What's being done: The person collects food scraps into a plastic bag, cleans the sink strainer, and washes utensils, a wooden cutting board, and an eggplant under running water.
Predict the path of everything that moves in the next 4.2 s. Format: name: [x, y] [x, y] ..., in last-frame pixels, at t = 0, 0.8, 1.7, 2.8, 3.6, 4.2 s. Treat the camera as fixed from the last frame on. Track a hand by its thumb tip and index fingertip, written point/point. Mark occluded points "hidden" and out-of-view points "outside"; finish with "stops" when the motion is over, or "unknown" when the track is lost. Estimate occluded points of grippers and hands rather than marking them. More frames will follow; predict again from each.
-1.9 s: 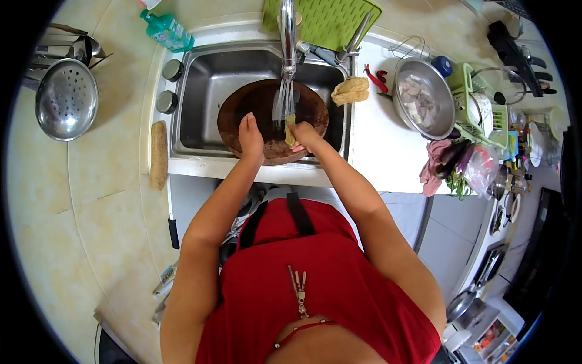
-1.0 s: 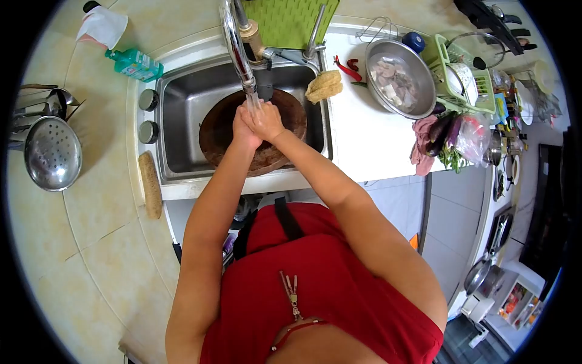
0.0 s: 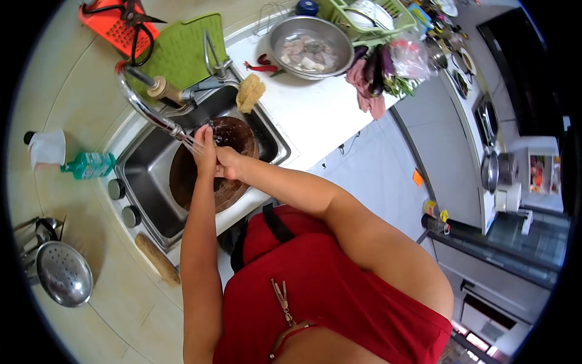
long light-purple eggplant: [387, 61] [388, 57] [235, 127] [199, 147] [197, 152] [211, 158]
left hand: [209, 129]/[209, 126] [202, 162]/[204, 165] [216, 132]/[232, 117] [185, 141]/[193, 149] [184, 142]/[190, 137] [196, 157]/[194, 152]
right hand: [208, 149]/[204, 154] [382, 67]/[389, 60] [265, 137]/[255, 118] [195, 136]/[193, 127] [207, 152]/[208, 144] [189, 133]/[194, 149]

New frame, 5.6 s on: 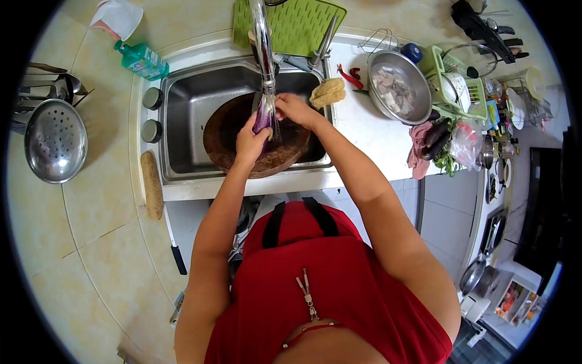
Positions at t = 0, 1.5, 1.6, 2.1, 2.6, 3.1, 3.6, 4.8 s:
left hand: [268, 131]/[259, 112] [270, 129]/[264, 112] [271, 129]/[265, 114] [270, 123]/[275, 120] [276, 123]/[270, 114] [274, 124]/[266, 106] [275, 123]/[271, 109] [272, 123]/[271, 100]
right hand: [272, 101]/[272, 108] [280, 106]/[277, 110] [280, 107]/[278, 111] [287, 101]/[282, 105] [284, 100]/[284, 103] [284, 100]/[287, 105] [287, 99]/[288, 101] [280, 106]/[287, 105]

